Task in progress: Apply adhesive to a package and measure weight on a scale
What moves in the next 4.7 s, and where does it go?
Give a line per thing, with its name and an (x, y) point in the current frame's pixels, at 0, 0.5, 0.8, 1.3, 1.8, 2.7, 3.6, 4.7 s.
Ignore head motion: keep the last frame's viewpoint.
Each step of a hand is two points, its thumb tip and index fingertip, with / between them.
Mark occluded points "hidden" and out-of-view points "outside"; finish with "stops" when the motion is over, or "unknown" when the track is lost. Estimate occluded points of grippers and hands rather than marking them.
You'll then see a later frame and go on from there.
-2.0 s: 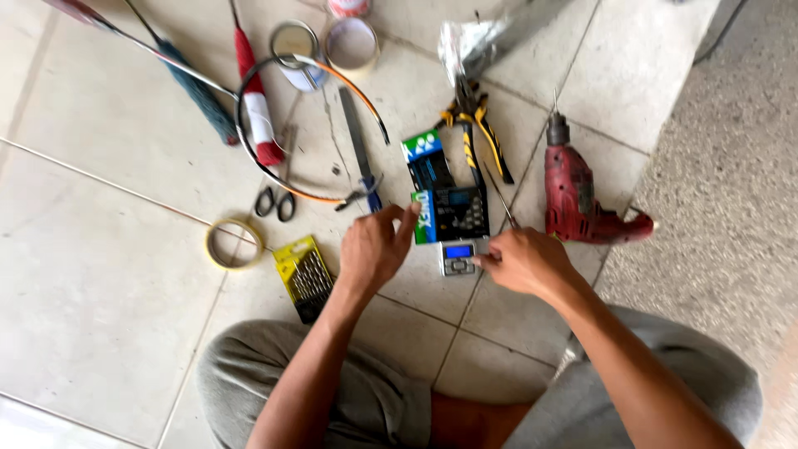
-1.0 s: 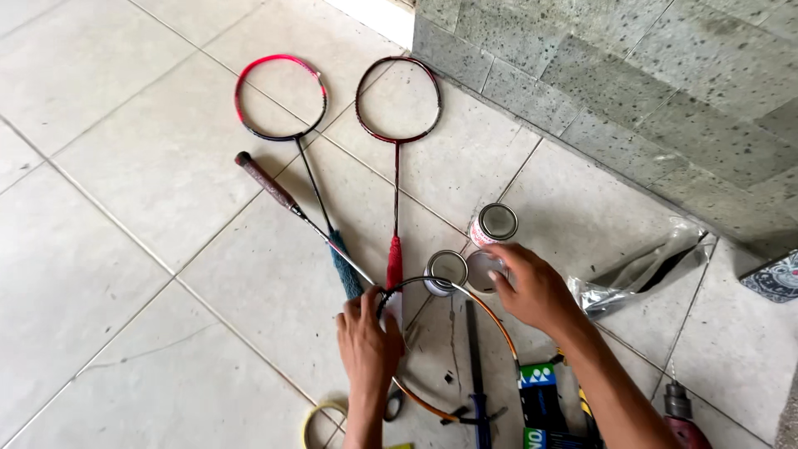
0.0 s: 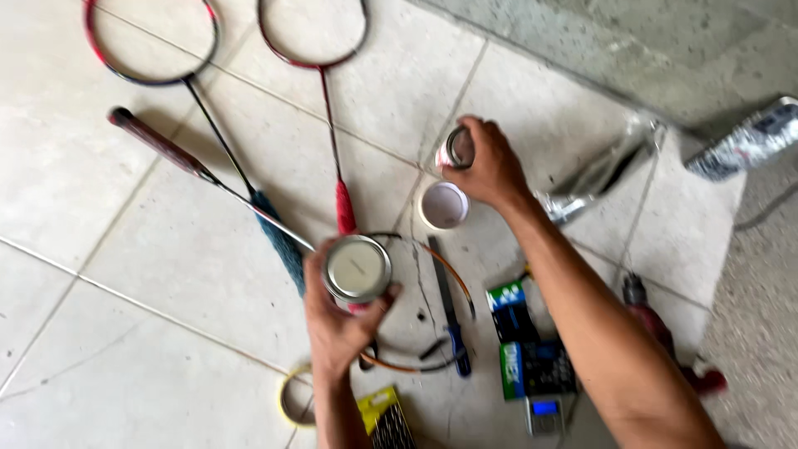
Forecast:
small tin with pink label: (455, 148) (513, 434) (482, 423) (494, 427) (494, 427) (490, 426) (490, 435) (491, 438)
small tin with pale blue label: (357, 269) (461, 399) (429, 439) (442, 415) (436, 413) (426, 409) stops
round metal lid of pink tin: (461, 147) (521, 432) (477, 419) (482, 414) stops
thin metal screwdriver: (654, 416) (654, 416) (654, 416) (594, 359) (586, 392) outside outside outside
left hand: (394, 289)/(339, 241) (484, 447)/(464, 365) outside/(424, 416) (460, 447)/(431, 397) outside/(488, 410) outside/(489, 399) outside/(490, 388) outside/(490, 390)
right hand: (443, 170)/(458, 123) outside/(516, 410) outside/(479, 393) (582, 359)/(584, 344) outside outside/(541, 445) (533, 437)/(523, 437) (544, 444)/(533, 445)

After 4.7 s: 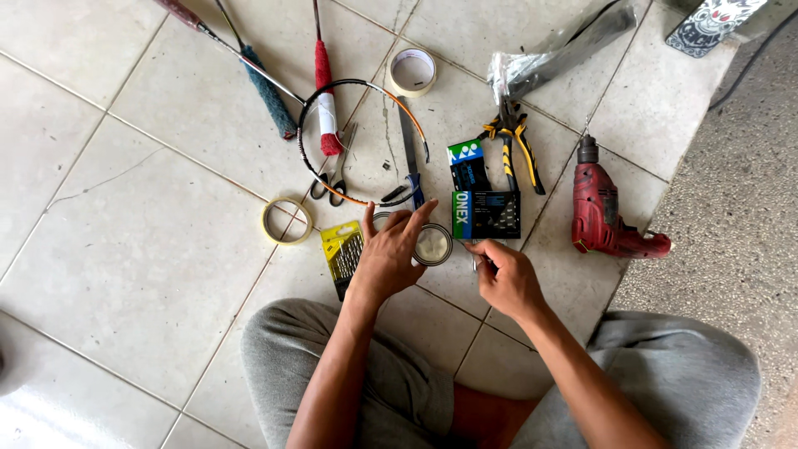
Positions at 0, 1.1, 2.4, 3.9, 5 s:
thin metal screwdriver: (464, 244) (467, 244) (486, 245) (536, 214) (472, 251)
left hand: (421, 270)/(432, 201) (429, 275)/(431, 200) (463, 261)/(445, 207) (451, 251)/(432, 209) (431, 245)/(419, 200)
right hand: (478, 255)/(467, 253) (479, 252)/(469, 250) (501, 256)/(490, 245) (531, 220)/(541, 217) (480, 262)/(477, 250)

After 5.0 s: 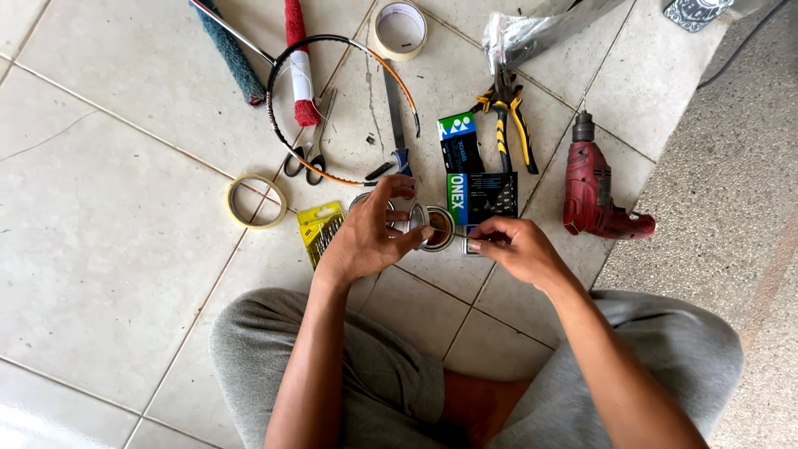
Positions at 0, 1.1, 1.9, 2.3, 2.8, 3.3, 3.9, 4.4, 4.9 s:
round metal lid of pink tin: (418, 224) (419, 223) (421, 223) (421, 222) (421, 223) (420, 223) (422, 222) (439, 231) (434, 231)
thin metal screwdriver: (466, 236) (469, 230) (464, 231) (465, 232) (465, 235) (468, 235) (497, 222) (539, 218) (535, 217)
left hand: (429, 233)/(413, 181) (430, 232)/(414, 182) (431, 232)/(417, 180) (430, 229)/(416, 182) (430, 229)/(416, 182) (431, 231)/(416, 181) (436, 230)/(417, 186) (454, 243)/(436, 206) (493, 303)/(482, 287)
right hand: (474, 247)/(471, 235) (482, 240)/(478, 233) (475, 236)/(473, 239) (473, 240)/(468, 239) (470, 243)/(469, 238) (479, 237)/(472, 241) (512, 243)/(514, 231) (555, 227)/(559, 223) (553, 227)/(552, 224)

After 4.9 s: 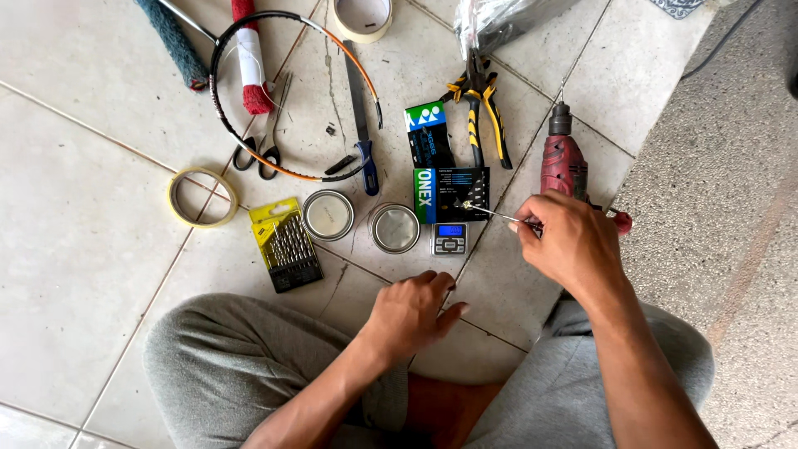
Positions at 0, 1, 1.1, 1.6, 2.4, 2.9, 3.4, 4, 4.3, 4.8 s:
thin metal screwdriver: (504, 216) (478, 228) (478, 229) (482, 228) (485, 230) (490, 226) (494, 223) (503, 223) (496, 225) (498, 217)
left hand: (458, 308)/(448, 290) (453, 276)/(434, 225) (452, 276)/(433, 224) (454, 276)/(432, 223) (463, 271)/(438, 222) (467, 272)/(433, 219) (470, 281)/(446, 228) (448, 305)/(431, 299) (444, 298)/(430, 291) (442, 297)/(431, 281)
right hand: (522, 227)/(522, 223) (489, 241)/(492, 234) (492, 241)/(494, 234) (499, 240)/(498, 238) (508, 241)/(504, 247) (514, 242)/(512, 243) (519, 238)/(518, 239) (529, 234)/(526, 239) (522, 234)/(519, 237) (520, 229)/(517, 228)

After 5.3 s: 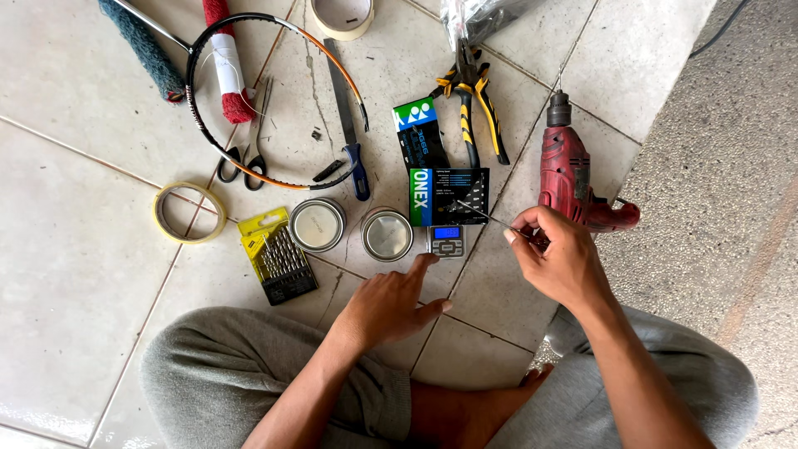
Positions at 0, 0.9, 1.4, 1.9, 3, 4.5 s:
thin metal screwdriver: (495, 221) (504, 218) (504, 219) (472, 246) (445, 241) (486, 227)
left hand: (439, 303)/(431, 264) (414, 243)/(390, 203) (414, 242)/(395, 203) (396, 232)/(367, 193) (385, 224)/(356, 189) (392, 228)/(362, 192)
right hand: (513, 231)/(515, 226) (524, 230)/(525, 225) (526, 230)/(527, 225) (487, 255)/(478, 246) (450, 250)/(445, 243) (494, 243)/(502, 238)

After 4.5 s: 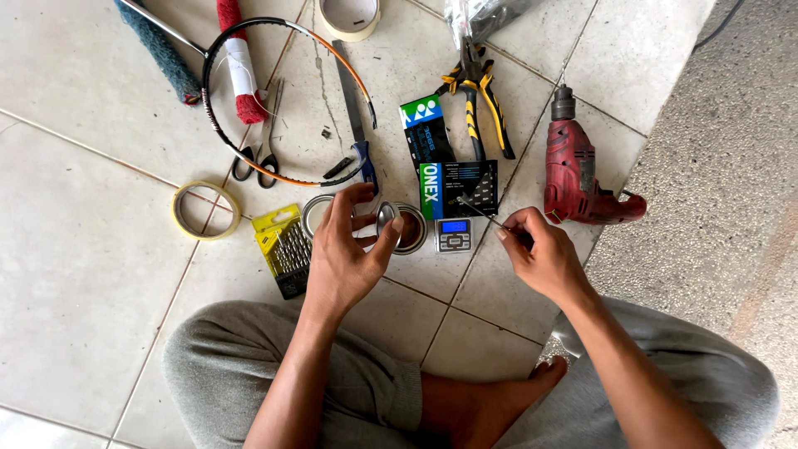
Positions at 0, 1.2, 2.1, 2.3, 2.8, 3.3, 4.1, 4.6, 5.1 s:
round metal lid of pink tin: (388, 223) (388, 223) (387, 223) (386, 223) (390, 224) (393, 224) (394, 224) (409, 225) (407, 242)
thin metal screwdriver: (493, 221) (479, 223) (477, 222) (477, 221) (497, 201) (507, 199) (526, 186) (551, 174) (419, 214)
left hand: (401, 220)/(372, 186) (401, 222)/(372, 189) (401, 222)/(372, 189) (401, 221)/(372, 188) (404, 223)/(374, 188) (409, 222)/(375, 190) (411, 223)/(377, 191) (434, 229)/(393, 190) (400, 240)/(397, 219)
right hand: (501, 236)/(508, 231) (496, 229)/(494, 246) (487, 215)/(500, 204) (490, 217)/(502, 202) (488, 207)/(494, 201) (499, 208)/(497, 210) (516, 199)/(510, 197) (531, 191)/(526, 183) (418, 238)/(412, 219)

